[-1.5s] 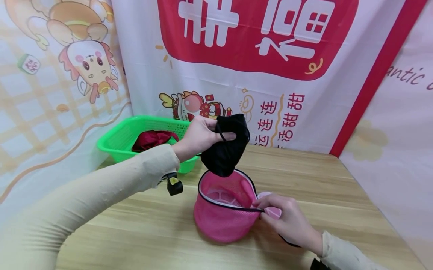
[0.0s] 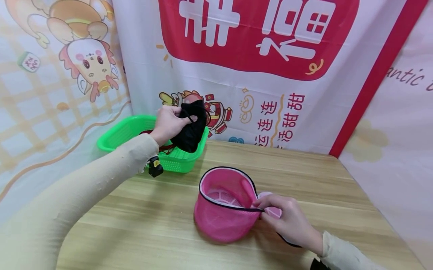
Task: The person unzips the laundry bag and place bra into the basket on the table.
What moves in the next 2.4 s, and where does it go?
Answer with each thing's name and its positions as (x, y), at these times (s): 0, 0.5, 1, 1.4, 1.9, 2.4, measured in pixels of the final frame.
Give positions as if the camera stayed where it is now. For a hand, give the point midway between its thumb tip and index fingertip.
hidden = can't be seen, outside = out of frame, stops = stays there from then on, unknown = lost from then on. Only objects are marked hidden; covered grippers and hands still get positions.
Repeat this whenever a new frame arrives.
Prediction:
black bra: (190, 127) (178, 127) (171, 132) (167, 135) (169, 139) (171, 147)
left hand: (192, 119) (178, 118) (176, 121) (171, 126) (171, 134) (173, 147)

